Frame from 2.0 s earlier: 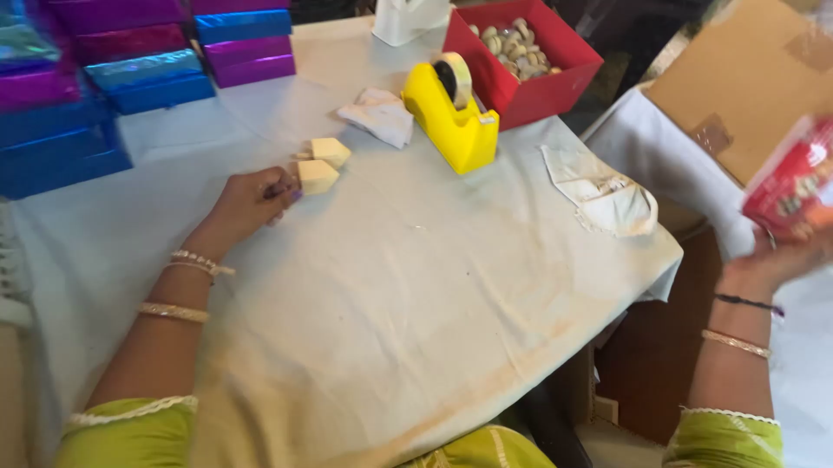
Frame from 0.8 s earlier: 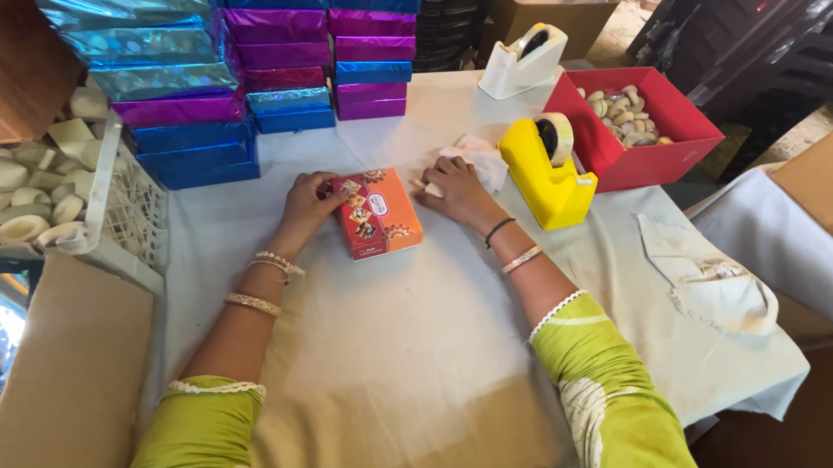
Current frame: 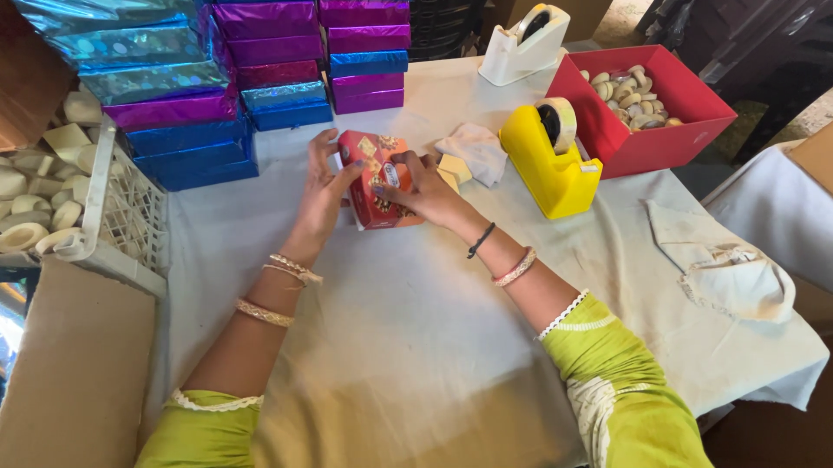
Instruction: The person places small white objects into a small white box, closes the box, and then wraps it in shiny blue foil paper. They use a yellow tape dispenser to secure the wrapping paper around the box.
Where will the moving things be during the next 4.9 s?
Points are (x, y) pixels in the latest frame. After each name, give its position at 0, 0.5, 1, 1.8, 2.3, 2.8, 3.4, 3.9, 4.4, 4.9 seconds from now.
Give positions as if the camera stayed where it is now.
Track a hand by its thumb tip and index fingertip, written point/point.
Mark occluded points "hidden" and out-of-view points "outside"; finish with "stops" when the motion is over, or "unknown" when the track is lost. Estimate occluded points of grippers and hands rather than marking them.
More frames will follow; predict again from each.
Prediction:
red and orange printed box lid: (381, 178) (397, 172) (424, 147) (526, 206) (529, 226) stops
small white box base: (363, 221) (378, 196) (370, 190) (374, 197) stops
pale wooden spinning top: (446, 181) (446, 181) (446, 181) (446, 181) (446, 181) (437, 189) (382, 198) (371, 211) (383, 210) (383, 210)
pale wooden spinning top: (456, 168) (456, 168) (456, 168) (456, 168) (456, 168) (456, 168) (456, 168) (456, 168) (449, 169) (428, 148)
left hand: (357, 163)/(335, 134) (361, 176)/(361, 142) (340, 188)/(330, 154) (340, 197)/(337, 174) (347, 193)/(337, 170) (342, 193)/(330, 169) (341, 190)/(329, 172) (339, 189)/(327, 171) (359, 195)/(359, 179) (371, 198)/(373, 189)
right hand: (381, 195)/(392, 162) (392, 171)/(404, 142) (435, 144)/(425, 118) (496, 159)/(495, 141) (515, 188)/(506, 167) (440, 203)/(435, 176) (386, 210)/(370, 181) (382, 217)/(356, 204) (450, 181)/(450, 163) (426, 142)/(425, 129)

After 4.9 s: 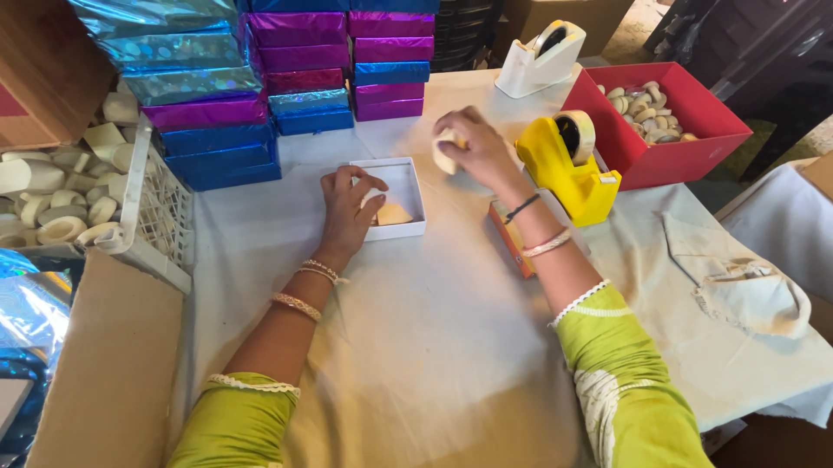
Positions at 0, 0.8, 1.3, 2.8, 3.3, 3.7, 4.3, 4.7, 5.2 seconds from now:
pale wooden spinning top: (446, 152) (375, 180) (369, 175) (386, 171) stops
small round wooden container: hidden hidden hidden hidden (669, 110) (667, 104) (521, 110) (426, 191) (421, 191)
small whitish wiping cloth: (493, 156) (493, 156) (493, 156) (493, 156) (493, 156) (493, 156) (493, 156) (493, 156) (466, 138)
left hand: (383, 201)/(386, 193) (363, 193)/(366, 202) (366, 192)/(367, 200) (356, 195)/(365, 200) (358, 190)/(367, 197) (361, 190)/(368, 197) (410, 193)/(413, 177) (434, 205)/(424, 174) (434, 203)/(419, 184)
right hand: (440, 147)/(439, 134) (393, 196)/(366, 167) (379, 184)/(378, 160) (651, 134)/(649, 134) (648, 116)/(655, 116) (664, 97)/(662, 106) (535, 103)/(524, 98) (436, 179)/(431, 177) (476, 148)/(481, 135)

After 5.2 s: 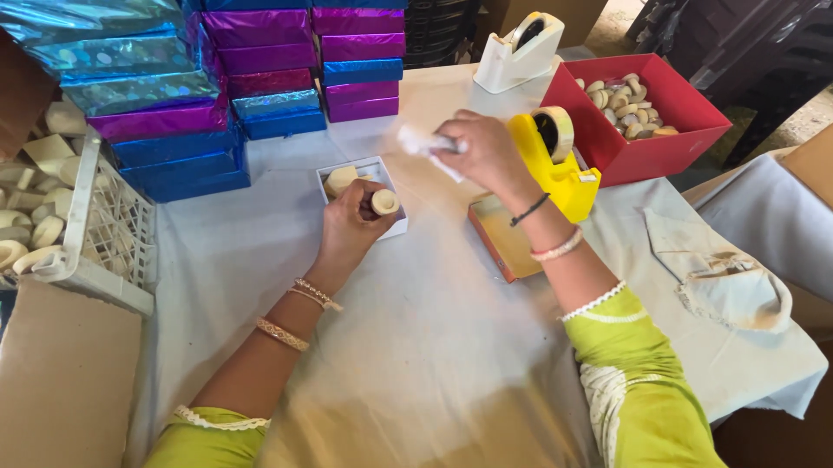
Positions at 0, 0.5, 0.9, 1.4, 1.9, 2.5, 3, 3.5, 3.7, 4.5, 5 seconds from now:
small round wooden container: (384, 202) (386, 194) (387, 186) (380, 194) (387, 198) (397, 201) (402, 204) (383, 185) (378, 193) stops
small whitish wiping cloth: (427, 146) (376, 188) (397, 213) (470, 170) stops
left hand: (397, 213)/(381, 194) (391, 207)/(368, 181) (396, 204)/(381, 168) (389, 206)/(378, 178) (398, 212)/(388, 180) (393, 215)/(382, 173) (390, 220)/(371, 159) (349, 210)/(361, 209) (360, 222)/(367, 227) (360, 223)/(370, 226) (326, 192)/(339, 192)
right hand: (436, 156)/(441, 143) (391, 202)/(384, 189) (406, 178)/(393, 186) (463, 131)/(472, 137) (403, 201)/(383, 174) (405, 218)/(385, 188) (406, 221)/(390, 192) (385, 199)/(377, 175) (387, 208)/(374, 187) (378, 205)/(373, 181) (486, 256)/(501, 241)

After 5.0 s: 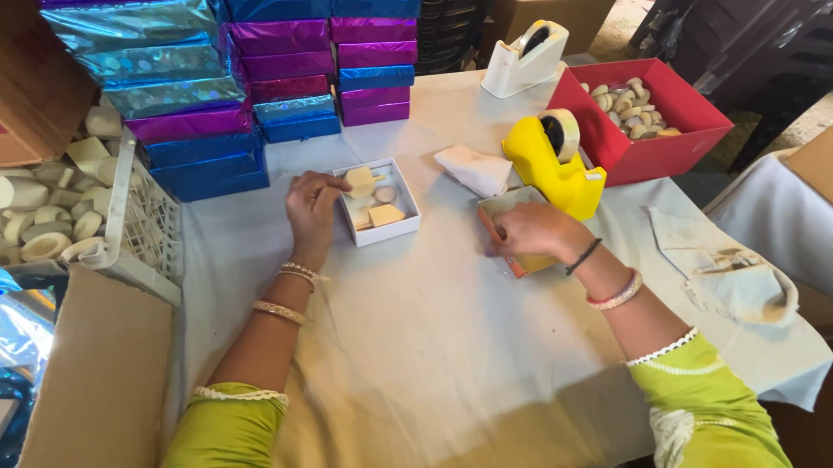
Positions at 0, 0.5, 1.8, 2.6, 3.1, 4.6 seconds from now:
red and orange printed box lid: (519, 231) (399, 154) (379, 197) (376, 202) (364, 198) (352, 201)
small white box base: (377, 202) (377, 202) (383, 232) (397, 231) (381, 224) (370, 235)
small whitish wiping cloth: (474, 170) (474, 170) (474, 170) (502, 209) (491, 191) (491, 191)
left hand: (336, 190)/(347, 190) (331, 164)/(342, 135) (367, 212)/(349, 179) (382, 204)/(361, 163) (371, 201)/(350, 169) outside
right hand: (492, 254)/(507, 240) (447, 151)/(440, 149) (412, 198)/(409, 181) (474, 158)/(476, 155) (405, 187)/(400, 167) (409, 187)/(407, 180)

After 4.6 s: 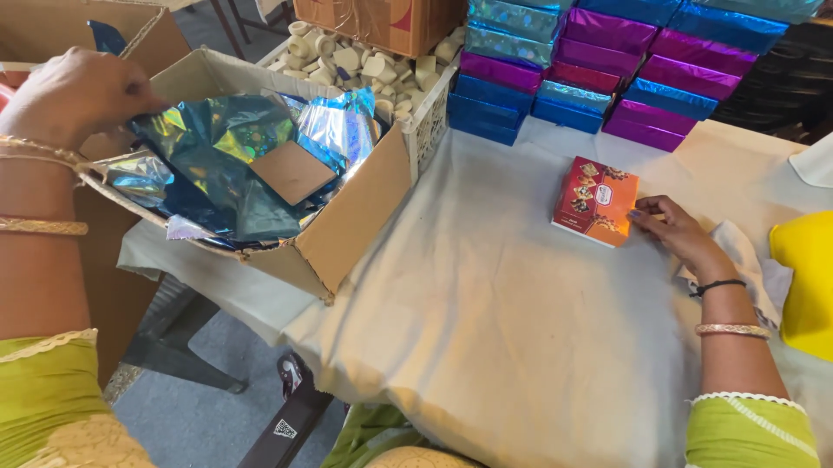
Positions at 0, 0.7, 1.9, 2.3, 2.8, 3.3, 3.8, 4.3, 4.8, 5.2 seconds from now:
teal holographic foil sheet: (221, 159) (235, 165) (226, 128) stops
left hand: (164, 109)/(138, 116) (246, 157)/(212, 147) (240, 192)/(242, 181) (218, 225)/(232, 208) (234, 215)/(230, 200) (242, 208)/(220, 202) (226, 218)/(225, 198) (235, 227)/(220, 208) (224, 217)/(227, 206) (228, 221)/(224, 205)
right hand: (634, 215)/(634, 208) (634, 214)/(633, 209) (518, 183)/(509, 167) (309, 230)/(301, 224) (246, 245)/(266, 214) (254, 245)/(262, 214) (263, 222)/(252, 208) (254, 233)/(263, 208) (247, 235)/(249, 197) (254, 223)/(262, 211)

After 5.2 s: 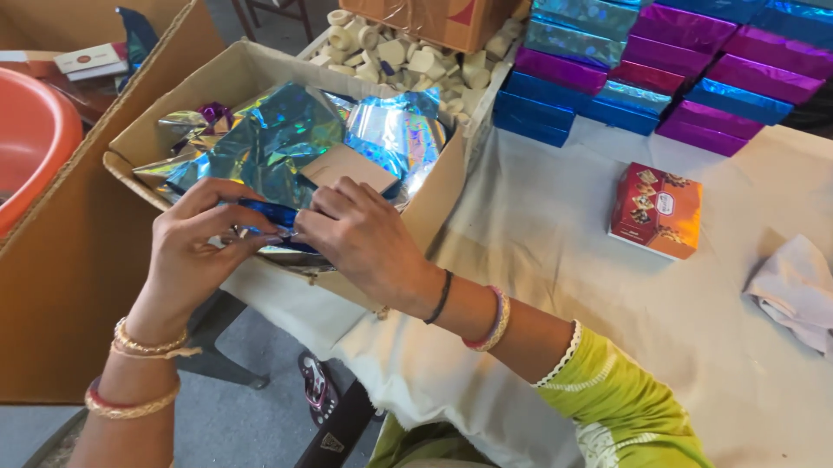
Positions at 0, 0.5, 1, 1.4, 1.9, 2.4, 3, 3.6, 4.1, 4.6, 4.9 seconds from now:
blue and silver foil sheet: hidden hidden hidden (311, 217) (329, 219) (341, 212) (359, 225) (359, 226) (413, 273) (508, 260) (574, 266)
blue and silver foil sheet: (273, 221) (273, 219) (274, 226) (274, 220) (277, 224) (279, 226) (283, 176) (265, 163) (236, 196) (236, 153) (242, 203)
left hand: (267, 238)/(266, 222) (280, 244)/(262, 226) (271, 248)/(272, 232) (265, 264)/(290, 242) (266, 268)/(279, 244) (269, 264)/(272, 228) (324, 261)/(335, 234) (335, 255)/(331, 245) (292, 258)/(299, 249) (284, 246)/(305, 231) (307, 278)/(303, 258)
right hand: (299, 244)/(307, 231) (313, 241)/(310, 231) (312, 262)/(302, 250) (305, 268)/(301, 250) (353, 281)/(365, 269) (365, 292)/(354, 252) (352, 158)/(354, 135) (371, 165)/(356, 148) (493, 300)/(504, 290) (620, 322)/(602, 311) (644, 340)/(625, 337)

